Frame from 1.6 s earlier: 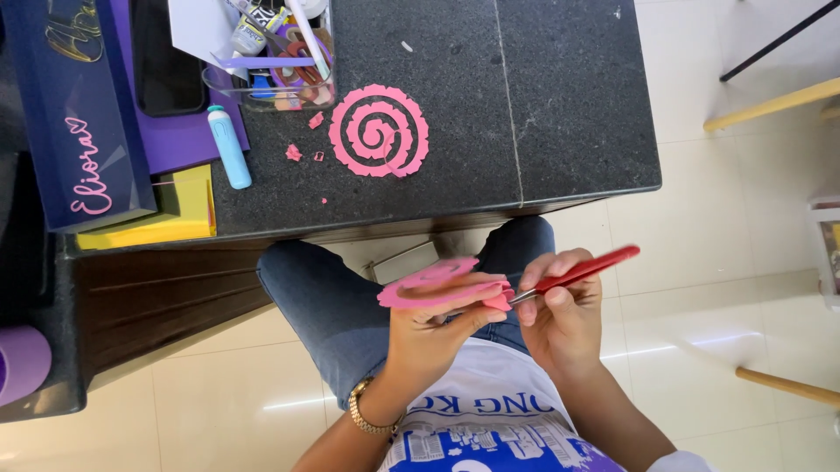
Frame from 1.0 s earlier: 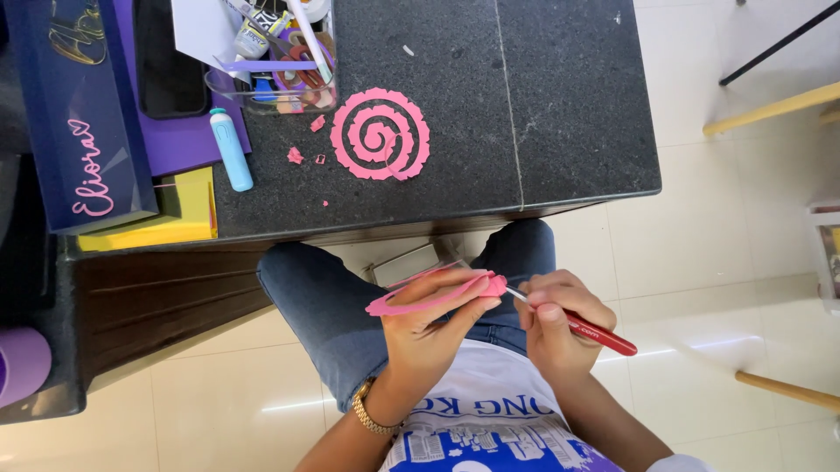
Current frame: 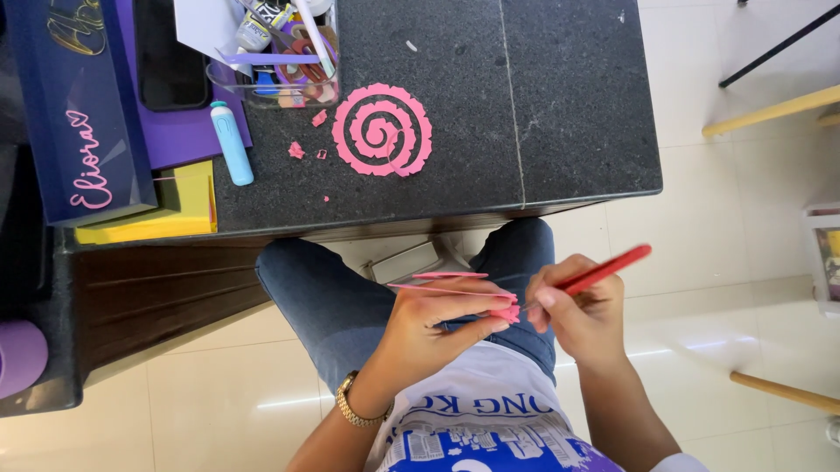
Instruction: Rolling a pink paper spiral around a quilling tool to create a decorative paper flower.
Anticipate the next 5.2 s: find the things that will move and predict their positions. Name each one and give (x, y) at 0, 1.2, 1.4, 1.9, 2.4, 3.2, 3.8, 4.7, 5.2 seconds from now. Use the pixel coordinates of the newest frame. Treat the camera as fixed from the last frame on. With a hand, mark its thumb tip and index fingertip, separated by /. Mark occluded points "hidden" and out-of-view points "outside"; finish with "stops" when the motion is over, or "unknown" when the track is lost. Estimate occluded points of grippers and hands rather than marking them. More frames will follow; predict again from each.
pink paper spiral: (459, 290) (447, 259) (440, 256) (427, 265) (415, 258) (436, 260) (426, 268) (429, 362) (460, 352)
red-handled tweezers: (584, 279) (504, 300) (509, 293) (516, 287) (513, 288) (532, 274) (521, 296) (523, 308) (532, 301)
left hand: (510, 321)/(513, 313) (482, 308)/(485, 280) (472, 294)/(481, 269) (471, 282)/(480, 268) (454, 273)/(473, 272) (467, 297)/(454, 286) (467, 275)/(450, 274) (439, 330)/(443, 351) (465, 354)/(462, 362)
right hand: (538, 289)/(546, 297) (507, 295)/(499, 291) (506, 290)/(500, 285) (508, 283)/(500, 278) (506, 283)/(494, 282) (523, 276)/(516, 273) (504, 297)/(492, 303) (511, 311)/(504, 306) (523, 303)/(518, 305)

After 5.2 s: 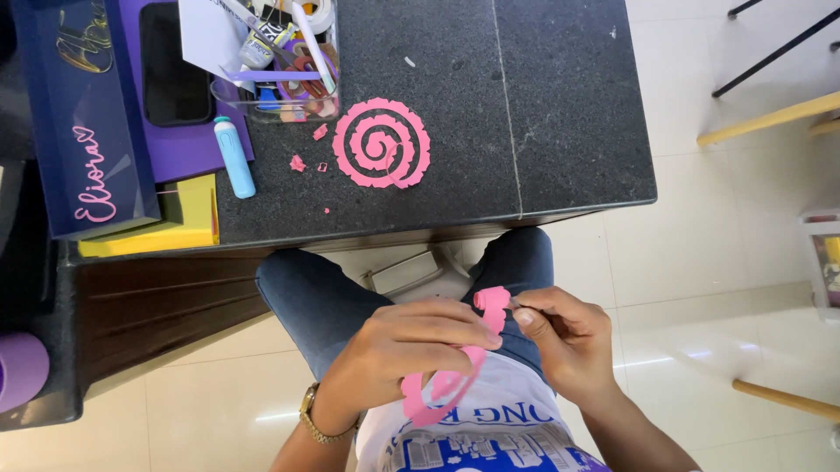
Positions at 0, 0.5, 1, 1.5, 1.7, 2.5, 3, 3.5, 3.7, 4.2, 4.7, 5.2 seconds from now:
pink paper spiral: (457, 361) (500, 290) (458, 256) (466, 270) (425, 274) (431, 343) (428, 340) (446, 343) (446, 334) (427, 322) (419, 330) (440, 329)
red-handled tweezers: (529, 309) (537, 303) (518, 311) (505, 313) (500, 313) (513, 305) (509, 301) (495, 295) (494, 291) (532, 273) (528, 299) (502, 291)
left hand: (462, 362)/(459, 370) (464, 330)/(485, 323) (479, 325)/(437, 306) (463, 300)/(470, 291) (478, 303)/(471, 299) (468, 315)/(478, 299) (452, 307)/(460, 295) (462, 318)/(471, 301) (458, 309)/(470, 292) (456, 285)/(459, 272) (456, 313)/(468, 302) (470, 310)/(483, 293)
right hand: (520, 312)/(515, 314) (531, 306)/(525, 299) (528, 308)/(524, 302) (509, 312)/(517, 307) (503, 310)/(513, 307) (506, 307)/(501, 308) (494, 304)/(492, 310) (492, 299)/(487, 308) (500, 301)/(481, 285) (509, 277)/(492, 276) (508, 298)/(500, 315) (513, 283)/(509, 286)

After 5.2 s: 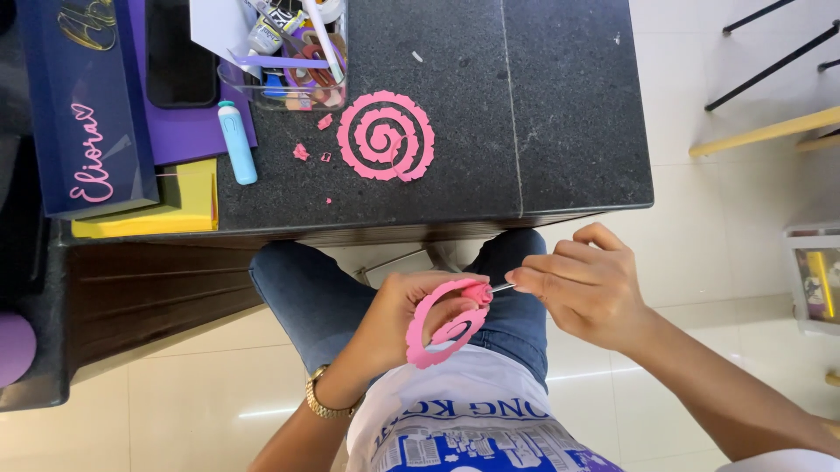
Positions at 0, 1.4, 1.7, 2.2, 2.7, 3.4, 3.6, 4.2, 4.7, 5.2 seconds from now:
pink paper spiral: (446, 321) (438, 327) (439, 331) (434, 316) (447, 304) (417, 292) (424, 295) (408, 265) (414, 268) (400, 286)
red-handled tweezers: (508, 286) (523, 279) (532, 274) (497, 283) (502, 277) (525, 265) (522, 272) (521, 269) (526, 271) (484, 267)
left hand: (476, 304)/(490, 288) (470, 299)/(450, 322) (454, 314)/(478, 293) (467, 322)/(479, 289) (466, 295)/(471, 273) (456, 288)/(453, 265) (455, 288)/(450, 260) (453, 288)/(445, 265) (455, 292)/(449, 270) (453, 283)/(448, 267)
right hand: (520, 278)/(515, 282) (508, 286)/(488, 277) (507, 288)/(490, 280) (504, 283)/(495, 273) (512, 269)/(484, 271) (517, 255)/(505, 259) (508, 258)/(503, 262) (502, 254)/(509, 262) (507, 258)/(513, 266) (516, 269)/(505, 266)

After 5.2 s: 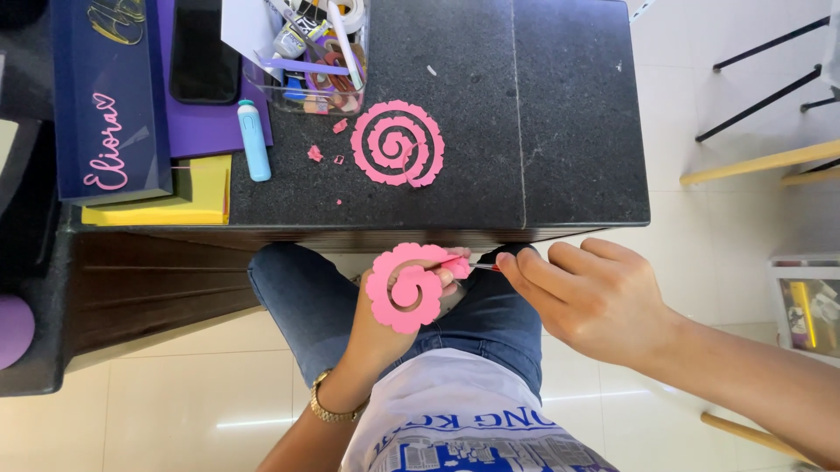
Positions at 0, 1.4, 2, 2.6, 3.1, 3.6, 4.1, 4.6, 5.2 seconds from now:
pink paper spiral: (411, 285) (428, 287) (450, 292) (455, 252) (445, 252) (431, 254) (431, 267) (439, 264) (439, 274)
red-handled tweezers: (495, 267) (492, 267) (495, 255) (491, 248) (477, 259) (477, 275) (483, 288) (497, 267) (493, 286)
left hand: (463, 284)/(458, 268) (461, 276)/(458, 256) (462, 289)/(462, 251) (440, 273)/(450, 242) (450, 266)/(436, 260) (440, 262)/(460, 275) (452, 288)/(460, 278) (465, 289)/(466, 269) (464, 293)/(467, 276)
right hand: (526, 271)/(515, 268) (510, 262)/(498, 260) (506, 254)/(489, 250) (505, 245)/(496, 247) (510, 270)/(490, 258) (508, 266)/(495, 266) (510, 273)/(498, 279) (510, 265)/(502, 267) (521, 277)/(505, 277)

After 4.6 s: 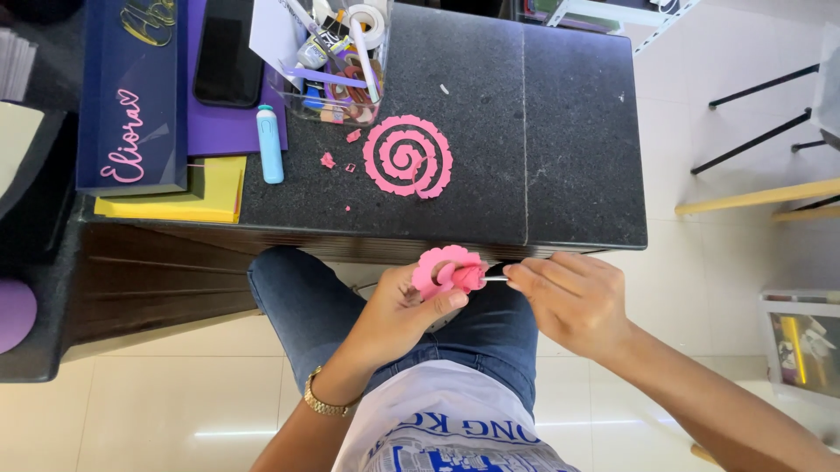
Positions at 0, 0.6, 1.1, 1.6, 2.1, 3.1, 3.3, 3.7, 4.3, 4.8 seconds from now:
pink paper spiral: (449, 271) (448, 282) (444, 287) (442, 277) (447, 277) (455, 279) (462, 278) (450, 284) (467, 293) (440, 287)
red-handled tweezers: (504, 278) (500, 295) (497, 296) (498, 276) (498, 275) (503, 270) (503, 273) (492, 275) (486, 296) (541, 284)
left hand: (472, 297)/(474, 278) (471, 301)/(474, 285) (472, 307)/(471, 292) (470, 291)/(461, 261) (470, 286)/(466, 262) (452, 283)/(444, 228) (457, 278)/(465, 255) (458, 288)/(448, 254) (455, 291)/(469, 292) (456, 287)/(453, 269)
right hand: (517, 276)/(509, 278) (528, 287)/(512, 288) (520, 287)/(505, 290) (499, 278)/(490, 273) (502, 280)/(486, 269) (500, 274)/(490, 265) (494, 276)/(486, 268) (485, 278)/(478, 273) (492, 297)/(474, 307) (502, 285)/(498, 284)

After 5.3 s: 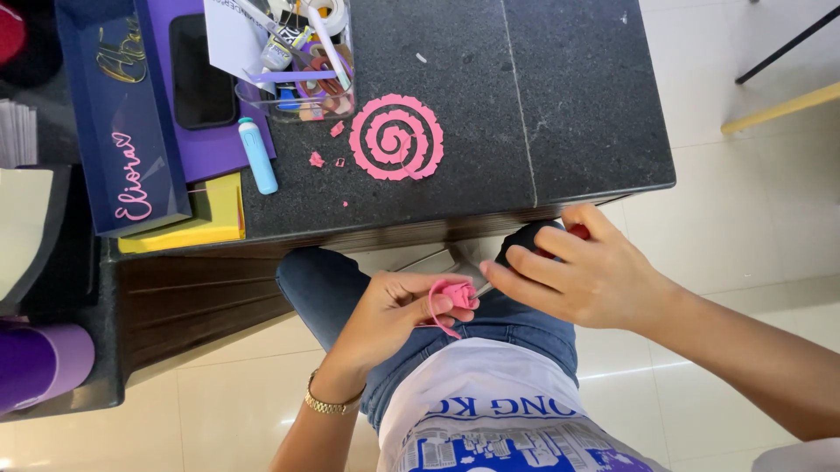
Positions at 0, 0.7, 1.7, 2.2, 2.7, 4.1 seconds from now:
pink paper spiral: (453, 300) (458, 284) (451, 301) (445, 295) (445, 290) (421, 256)
red-handled tweezers: (535, 256) (521, 276) (512, 290) (547, 283) (540, 274) (461, 270)
left hand: (456, 300)/(470, 280) (455, 279)/(467, 259) (442, 288)/(461, 274) (451, 290)/(469, 283) (458, 283)/(459, 285) (421, 265)/(439, 256)
right hand: (505, 263)/(504, 268) (518, 270)/(504, 276) (496, 287)/(473, 284) (504, 288)/(474, 289) (503, 290)/(465, 283) (459, 275)/(464, 265)

